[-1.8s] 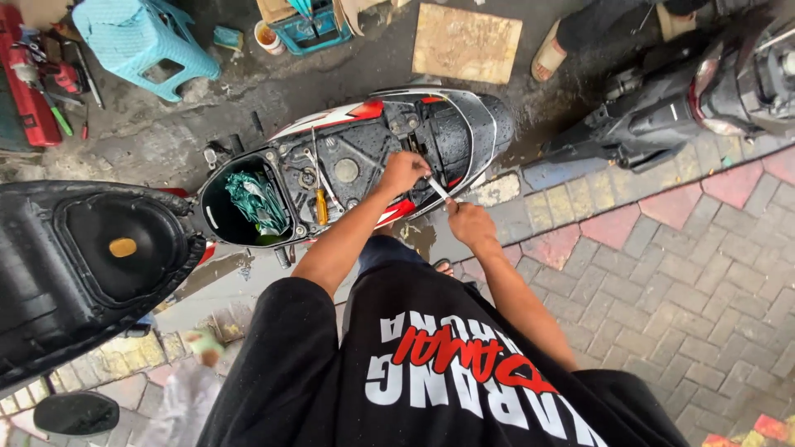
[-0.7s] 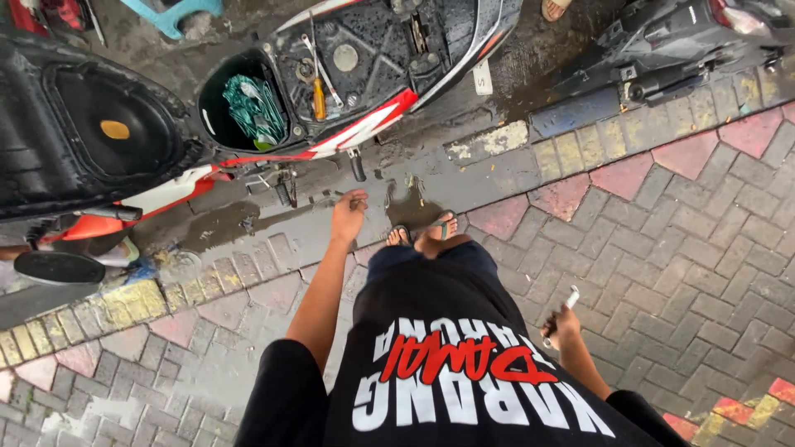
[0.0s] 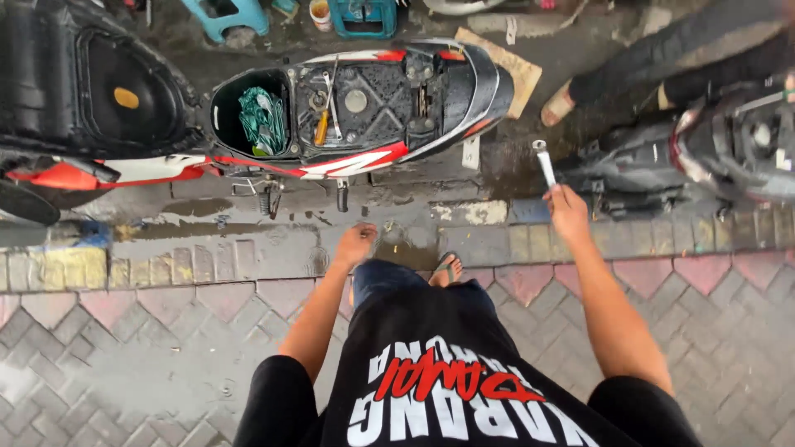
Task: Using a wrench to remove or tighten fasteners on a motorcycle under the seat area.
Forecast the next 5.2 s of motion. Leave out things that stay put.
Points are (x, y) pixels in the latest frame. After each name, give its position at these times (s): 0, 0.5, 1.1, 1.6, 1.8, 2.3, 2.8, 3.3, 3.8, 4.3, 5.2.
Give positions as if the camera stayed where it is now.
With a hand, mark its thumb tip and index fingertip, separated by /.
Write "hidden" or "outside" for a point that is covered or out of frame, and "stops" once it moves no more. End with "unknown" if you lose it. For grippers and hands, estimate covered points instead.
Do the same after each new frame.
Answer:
long silver ring wrench: (550, 181) (498, 54) (465, 21) (436, 11) (431, 12) (456, 16) (473, 60) (482, 51) (475, 76) (424, 117) (390, 84)
left hand: (373, 233)/(374, 227) (415, 152)/(419, 148) (437, 92)/(435, 86) (435, 87)/(429, 81) (436, 85)/(429, 79) (435, 83)/(435, 82) (426, 91)/(421, 92) (429, 79)/(436, 71) (420, 89)/(432, 82) (426, 85)/(433, 80) (397, 87)/(407, 79)
right hand: (557, 187)/(544, 199) (478, 60)/(499, 63) (451, 35)/(467, 33) (434, 30)/(428, 22) (434, 32)/(430, 24) (446, 33)/(459, 24) (454, 60)/(474, 40) (500, 45)/(510, 18) (503, 61)/(514, 54) (418, 147)/(423, 150) (455, 161)/(457, 160)

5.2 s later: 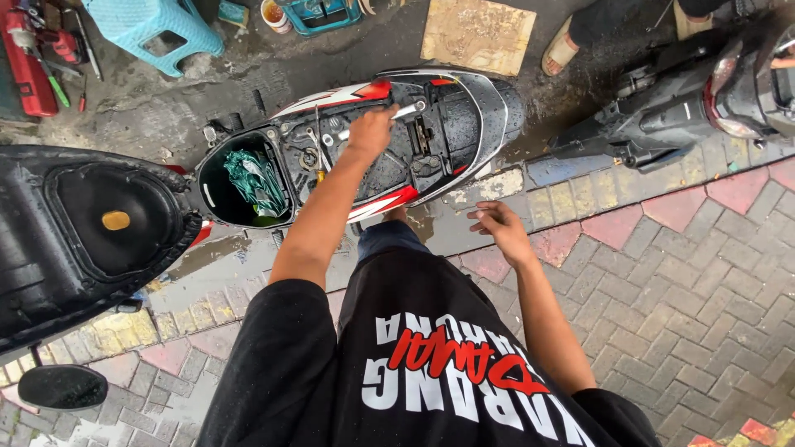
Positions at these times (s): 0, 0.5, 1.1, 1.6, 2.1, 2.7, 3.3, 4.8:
long silver ring wrench: (383, 120) (372, 101) (410, 58) (457, 74) (464, 82) (442, 151) (403, 149) (387, 74)
left hand: (391, 123)/(399, 110) (380, 114)/(399, 100) (406, 101)/(412, 76) (419, 118)/(419, 109) (414, 117)/(419, 106) (406, 122)/(421, 106) (410, 140)/(405, 130) (417, 124)/(412, 119)
right hand: (478, 214)/(478, 206) (364, 63)/(369, 34) (391, 32)/(394, 30) (467, 50)/(467, 42) (487, 39)/(504, 49) (456, 186)/(462, 182) (412, 185)/(421, 187) (405, 103)/(404, 84)

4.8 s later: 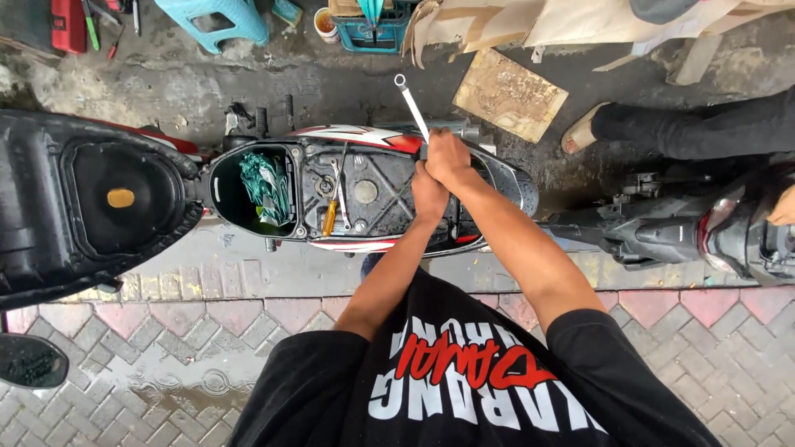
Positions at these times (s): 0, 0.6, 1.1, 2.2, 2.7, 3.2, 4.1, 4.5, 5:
long silver ring wrench: (422, 127) (431, 122) (481, 127) (496, 176) (483, 196) (471, 209) (467, 211) (393, 220) (422, 258)
left hand: (437, 178)/(433, 172) (444, 174)/(440, 172) (444, 171)/(445, 167) (458, 177)/(451, 165) (475, 176)/(449, 167) (471, 189)/(460, 183) (463, 192)/(467, 198) (399, 215)/(404, 221) (431, 263)/(440, 256)
right hand: (432, 157)/(436, 139) (411, 124)/(440, 83) (493, 79)/(506, 78) (535, 170)/(525, 182) (519, 202)/(516, 208) (489, 238)/(490, 240) (479, 238)/(486, 246) (394, 260)/(398, 263) (411, 279)/(410, 272)

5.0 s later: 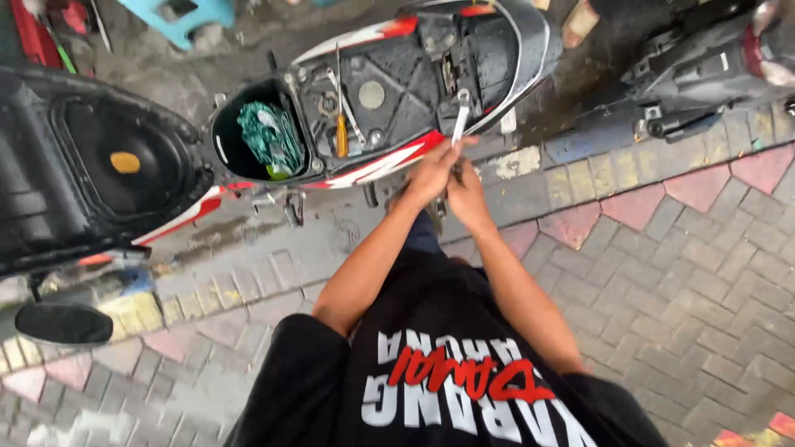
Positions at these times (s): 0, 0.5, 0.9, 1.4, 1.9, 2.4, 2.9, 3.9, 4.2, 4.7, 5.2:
long silver ring wrench: (456, 139) (488, 105) (466, 82) (468, 80) (474, 82) (474, 78) (486, 89) (484, 90) (485, 84) (484, 88) (486, 96)
left hand: (467, 137)/(474, 134) (448, 106)/(456, 105) (434, 69)/(439, 66) (446, 48)/(454, 63) (448, 53)/(455, 69) (451, 63)/(453, 39) (450, 58)/(450, 51) (450, 60)/(453, 48) (427, 58)/(425, 42) (464, 61)/(464, 68) (463, 64)/(469, 73)
right hand: (450, 164)/(447, 162) (490, 100)/(487, 120) (471, 76)/(473, 88) (471, 73)/(475, 78) (471, 75)/(472, 90) (472, 75)/(478, 85) (498, 107)/(513, 124) (511, 105)/(511, 126) (513, 107)/(514, 125) (509, 105)/(512, 126) (519, 115)/(520, 138)

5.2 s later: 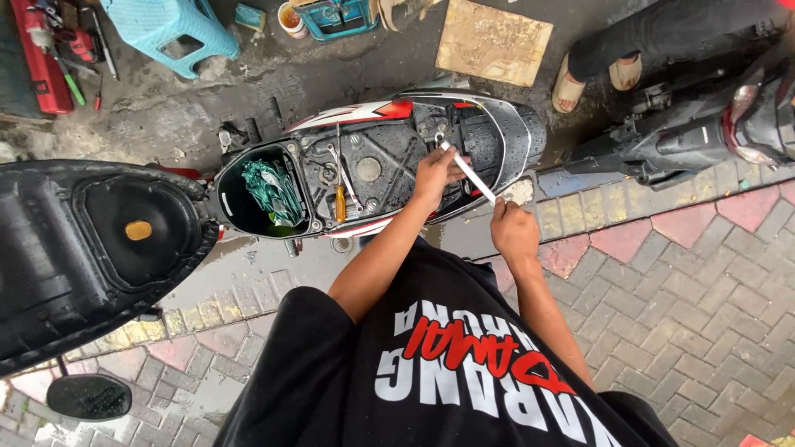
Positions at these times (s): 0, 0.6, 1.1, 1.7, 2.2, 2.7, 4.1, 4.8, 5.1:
long silver ring wrench: (473, 178) (457, 168) (443, 176) (415, 171) (391, 167) (379, 138) (446, 82) (470, 136) (448, 174)
left hand: (453, 147)/(459, 151) (435, 141)/(440, 146) (431, 143)/(435, 155) (416, 182)/(417, 204) (384, 171)/(379, 183) (377, 153)/(372, 153) (427, 124)/(430, 127) (427, 128)/(429, 126) (428, 131)/(430, 129)
right hand: (501, 201)/(503, 219) (481, 192)/(486, 208) (450, 213)/(456, 194) (417, 195)/(420, 169) (416, 149)/(410, 138) (409, 144)/(414, 135) (452, 26)/(453, 31) (512, 142)/(511, 137) (465, 211)/(465, 209)

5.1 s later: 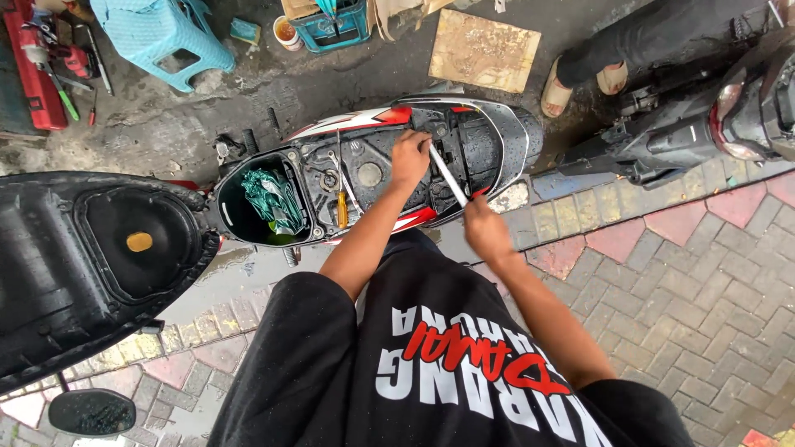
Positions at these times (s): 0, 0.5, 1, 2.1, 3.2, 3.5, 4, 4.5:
long silver ring wrench: (450, 179) (411, 181) hidden (457, 104) (466, 108) (471, 127) (470, 154) (471, 163)
left hand: (428, 138)/(430, 136) (415, 172)/(416, 185) (323, 201)/(338, 197) (417, 144)/(426, 123) (428, 136)/(426, 134) (416, 143)/(407, 126) (406, 158)/(406, 145) (417, 164)/(418, 138)
right hand: (467, 215)/(467, 212) (391, 228)/(395, 223) (326, 132)/(331, 126) (495, 69)/(500, 74) (429, 127)/(431, 125) (428, 145)/(434, 135) (426, 148)/(435, 146) (431, 143)/(439, 136)

